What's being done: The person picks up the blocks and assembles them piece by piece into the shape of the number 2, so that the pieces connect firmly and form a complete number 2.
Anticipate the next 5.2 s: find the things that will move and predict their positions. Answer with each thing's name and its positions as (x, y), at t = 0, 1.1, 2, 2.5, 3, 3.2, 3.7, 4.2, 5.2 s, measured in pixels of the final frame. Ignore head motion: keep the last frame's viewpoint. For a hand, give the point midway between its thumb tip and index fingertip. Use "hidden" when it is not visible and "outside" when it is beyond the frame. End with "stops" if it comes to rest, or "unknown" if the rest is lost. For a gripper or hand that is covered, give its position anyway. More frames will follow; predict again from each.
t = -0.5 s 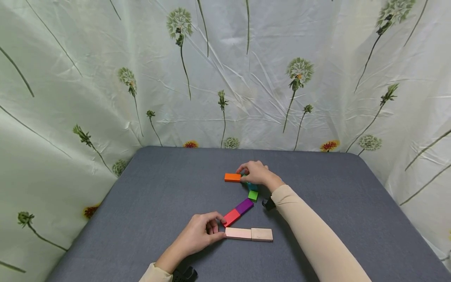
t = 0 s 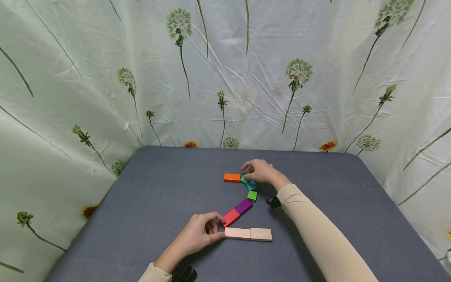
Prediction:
light blue square block: hidden (277, 185) (277, 182) (277, 182) (278, 182) (278, 182) (275, 180) (269, 176) (248, 178)
right hand: (241, 175) (262, 177) (272, 182) (276, 183) (277, 184) (278, 185) (275, 182) (268, 178) (247, 180)

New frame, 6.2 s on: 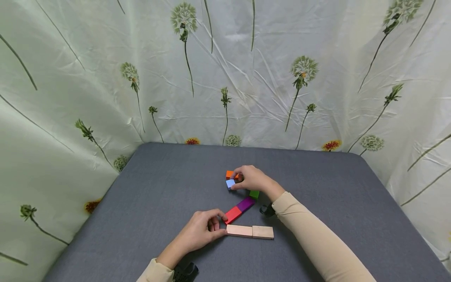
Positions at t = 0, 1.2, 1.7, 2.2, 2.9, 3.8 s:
light blue square block: (230, 183) (221, 187) (221, 186) (220, 184) (220, 180) (221, 178)
right hand: (229, 185) (220, 189) (220, 188) (218, 186) (217, 181) (219, 179)

